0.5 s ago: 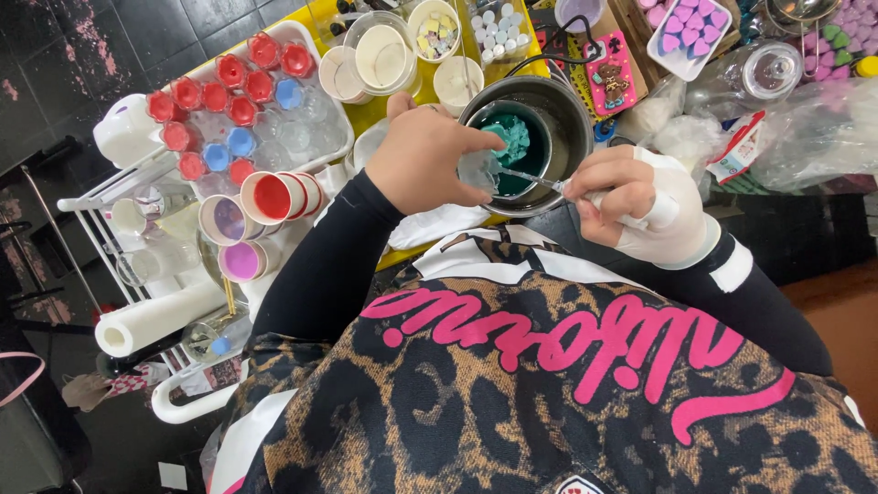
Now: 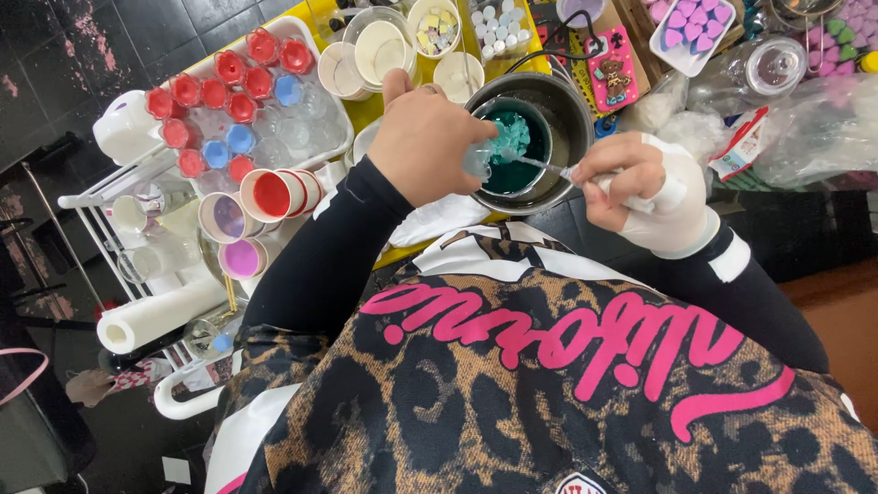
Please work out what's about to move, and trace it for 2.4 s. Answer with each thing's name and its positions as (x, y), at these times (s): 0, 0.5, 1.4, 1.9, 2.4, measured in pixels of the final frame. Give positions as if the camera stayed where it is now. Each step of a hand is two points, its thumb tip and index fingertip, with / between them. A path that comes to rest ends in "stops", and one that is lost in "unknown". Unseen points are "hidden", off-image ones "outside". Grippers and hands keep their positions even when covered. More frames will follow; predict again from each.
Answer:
metal spatula with white handle: (579, 177) (578, 179) (599, 168) (589, 168) (643, 159)
left hand: (470, 184)/(488, 145) (466, 182)/(501, 143) (467, 181)/(503, 133) (485, 196)/(490, 142) (481, 196)/(504, 139)
right hand: (582, 187)/(614, 194) (580, 186)/(615, 189) (603, 172)/(636, 177) (606, 169)/(653, 156) (685, 146)/(726, 139)

